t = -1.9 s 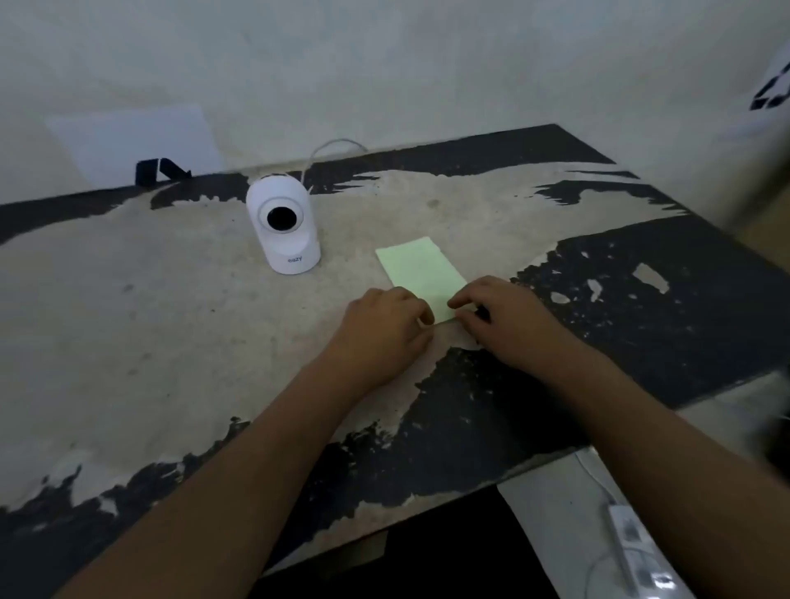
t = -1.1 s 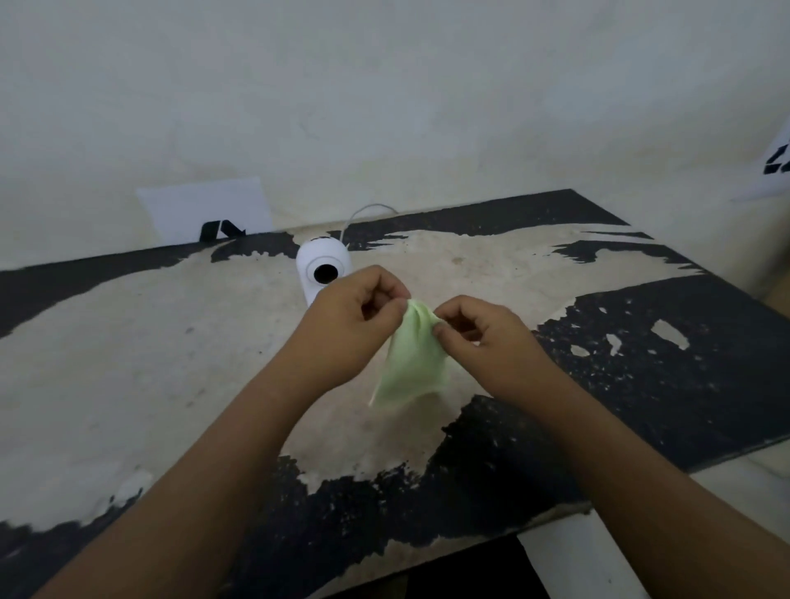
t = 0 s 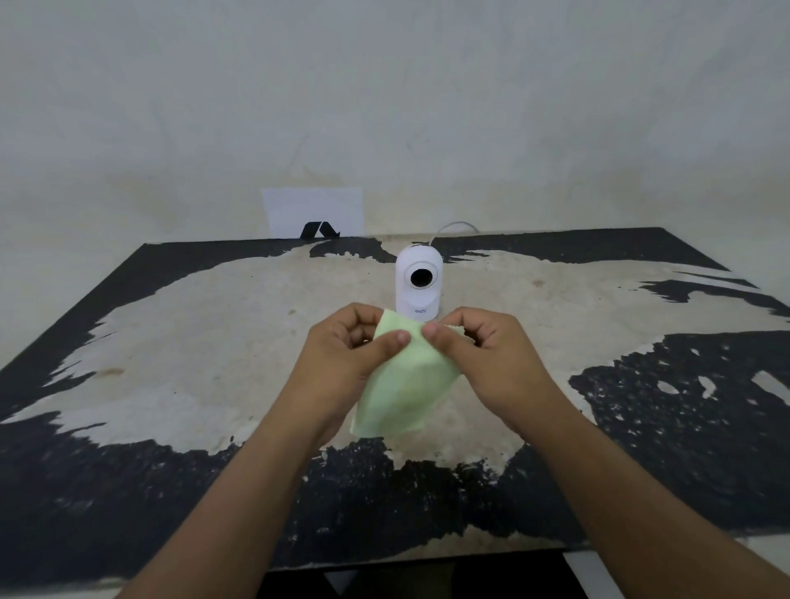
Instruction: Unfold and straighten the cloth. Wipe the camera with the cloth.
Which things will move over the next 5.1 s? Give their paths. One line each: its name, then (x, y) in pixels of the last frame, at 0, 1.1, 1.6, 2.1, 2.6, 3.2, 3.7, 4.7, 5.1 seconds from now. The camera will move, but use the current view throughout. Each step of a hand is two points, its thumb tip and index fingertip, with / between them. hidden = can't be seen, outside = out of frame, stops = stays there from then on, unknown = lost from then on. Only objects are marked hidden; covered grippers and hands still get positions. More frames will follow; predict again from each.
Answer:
light green cloth: (402, 378) (439, 346) (432, 375) (433, 330) (455, 283) (440, 259) (430, 252) (432, 302) (436, 310)
left hand: (406, 337)/(397, 326) (406, 351)/(436, 359) (403, 348)/(419, 347) (401, 299)/(409, 297) (438, 312)/(402, 266) (433, 312)/(401, 267) (427, 309)/(397, 267) (428, 305)/(403, 272) (387, 292)/(386, 265)
right hand: (425, 325)/(429, 350) (440, 301)/(434, 295) (459, 351)/(436, 338) (447, 320)/(450, 323) (458, 277)/(456, 277) (419, 256)/(431, 251) (410, 253)/(432, 239) (439, 307)/(436, 311) (443, 299)/(429, 292)

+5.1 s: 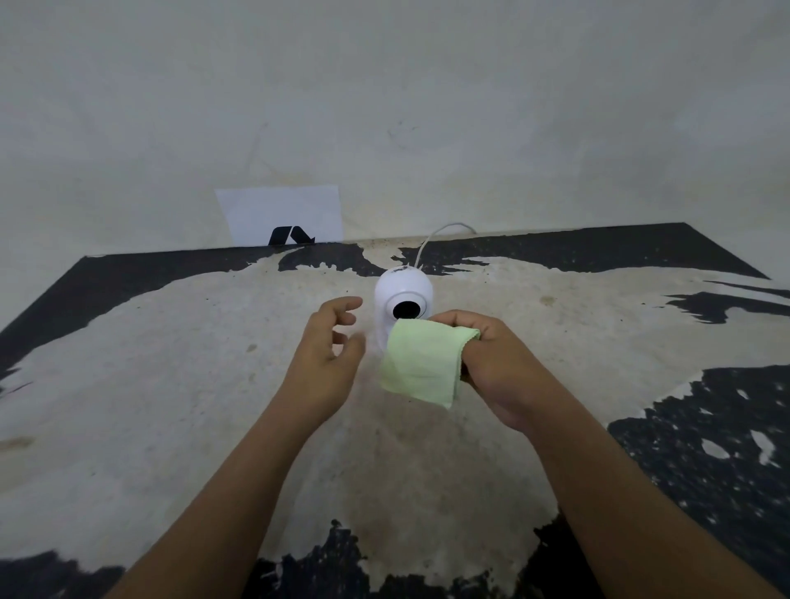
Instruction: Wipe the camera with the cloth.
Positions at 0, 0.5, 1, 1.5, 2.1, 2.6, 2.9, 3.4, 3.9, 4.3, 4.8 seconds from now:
light green cloth: (425, 361) (386, 365) (385, 376) (378, 369) (322, 328) (367, 306) (371, 287) (381, 277) (372, 295) (377, 356) (412, 272)
left hand: (362, 333)/(360, 297) (369, 331)/(372, 339) (353, 345)/(354, 313) (351, 343)/(364, 321) (309, 325)/(312, 321) (381, 313)/(400, 301) (384, 309)/(396, 279) (382, 296)/(395, 265) (383, 309)/(408, 298) (361, 341)/(385, 342) (378, 259)/(375, 253)
right hand: (433, 343)/(414, 338) (428, 316)/(426, 324) (395, 347)/(398, 300) (397, 340)/(393, 334) (425, 270)/(420, 262) (409, 280)/(412, 266) (410, 280)/(414, 266) (411, 280)/(416, 266) (410, 280)/(414, 265) (413, 280)/(416, 266) (419, 260)/(427, 266)

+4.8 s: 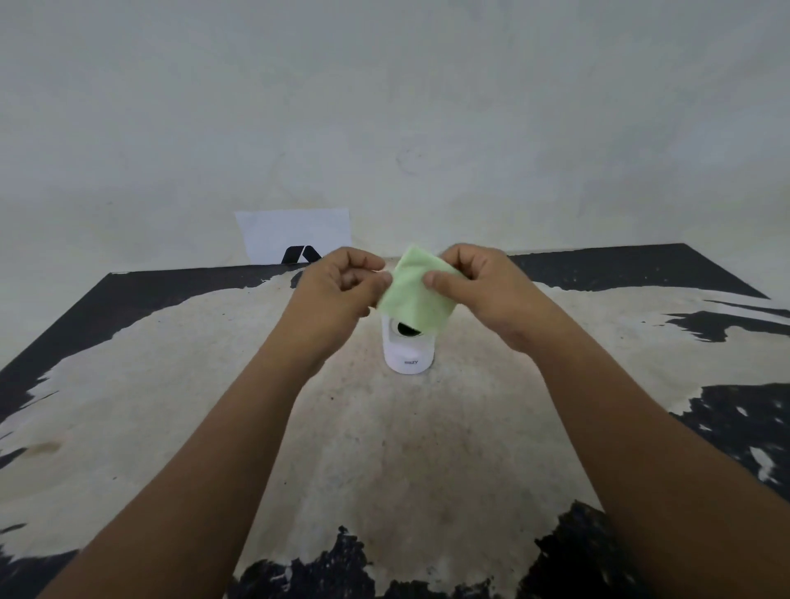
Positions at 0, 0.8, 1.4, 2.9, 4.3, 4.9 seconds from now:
light green cloth: (417, 290) (386, 305) (403, 290) (450, 358) (443, 362) (407, 360)
left hand: (387, 278)/(384, 272) (417, 354)/(391, 329) (416, 347)/(387, 318) (403, 365)/(375, 316) (432, 334)/(382, 318) (392, 333)/(384, 321)
right hand: (424, 279)/(432, 284) (383, 331)/(378, 297) (379, 322)/(401, 281) (453, 355)/(457, 371) (419, 291)/(415, 286) (417, 291)/(414, 284)

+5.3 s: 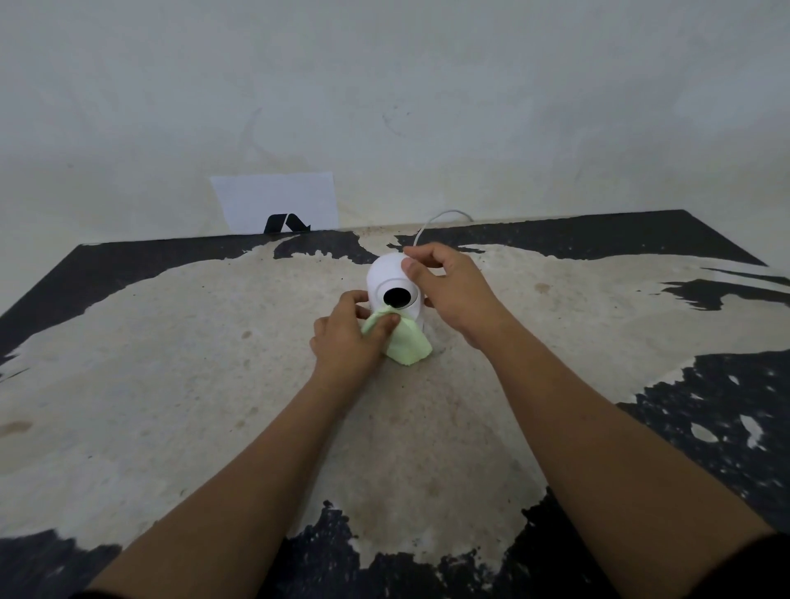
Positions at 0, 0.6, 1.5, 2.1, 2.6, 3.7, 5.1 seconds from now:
light green cloth: (402, 337) (393, 343) (408, 306) (377, 306) (405, 304) (387, 321) (430, 339)
left hand: (395, 313)/(371, 297) (382, 320)/(368, 319) (368, 245)/(379, 241) (382, 253)/(393, 253) (382, 252)/(394, 249) (380, 251)/(393, 247) (420, 336)/(372, 296)
right hand: (405, 258)/(401, 252) (406, 259)/(402, 252) (418, 298)/(421, 296) (372, 292)/(409, 256) (403, 289)/(412, 256) (372, 307)/(415, 262) (407, 259)/(399, 249)

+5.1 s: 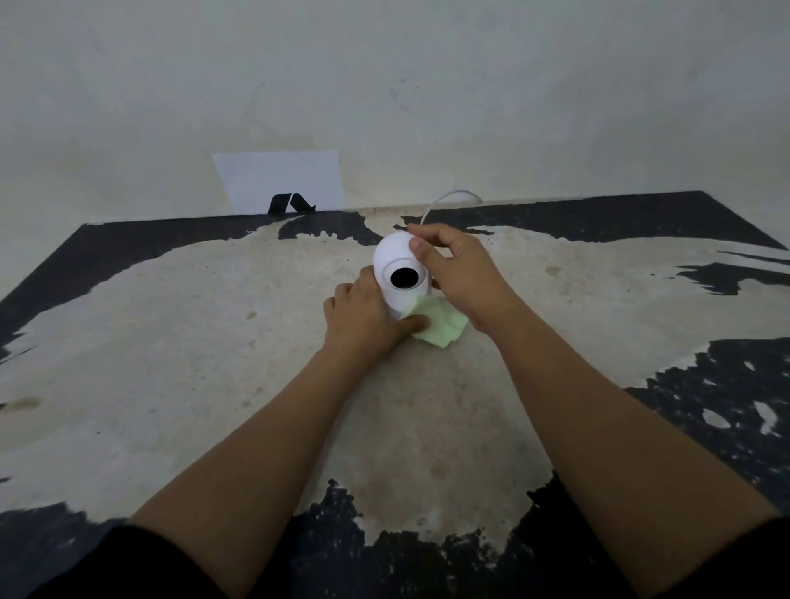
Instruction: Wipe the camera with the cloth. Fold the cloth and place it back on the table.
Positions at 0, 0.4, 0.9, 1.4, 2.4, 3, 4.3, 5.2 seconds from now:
light green cloth: (437, 321) (425, 325) (399, 318) (429, 304) (420, 198) (381, 238) (463, 326) (477, 388)
left hand: (427, 318)/(377, 277) (414, 324)/(375, 282) (393, 308)/(376, 295) (425, 299)/(374, 286) (387, 228)/(369, 222) (393, 242)/(360, 223) (402, 266)/(403, 254) (463, 385)/(489, 404)
right hand: (414, 239)/(406, 229) (414, 240)/(406, 229) (414, 238)/(406, 227) (415, 237)/(407, 224) (440, 182)/(434, 189) (407, 183)/(380, 240) (476, 306)/(458, 309) (465, 405)/(478, 385)

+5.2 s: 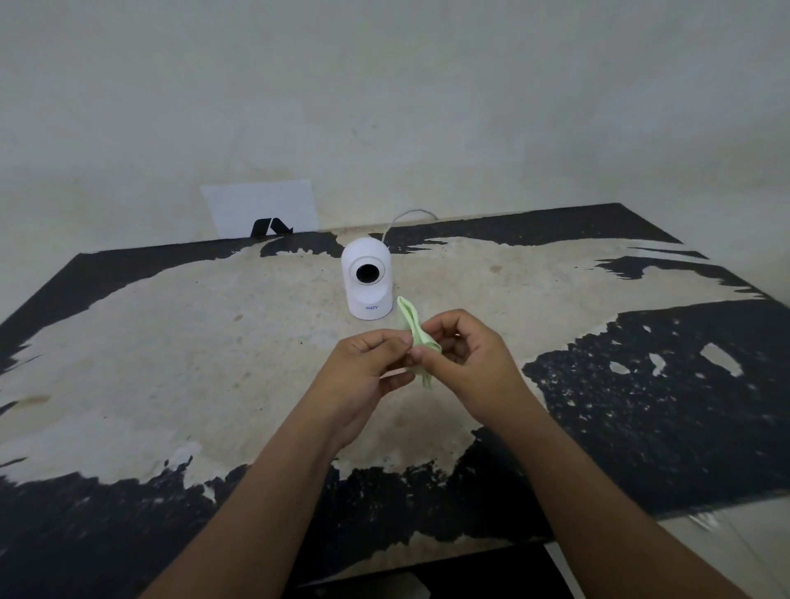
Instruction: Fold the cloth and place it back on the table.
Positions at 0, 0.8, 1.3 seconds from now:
light green cloth: (418, 338) (490, 336) (484, 342)
left hand: (409, 339)/(426, 348) (456, 345)/(457, 353) (471, 359)/(467, 379)
right hand: (411, 353)/(418, 335) (519, 289)/(507, 298) (449, 292)/(445, 300)

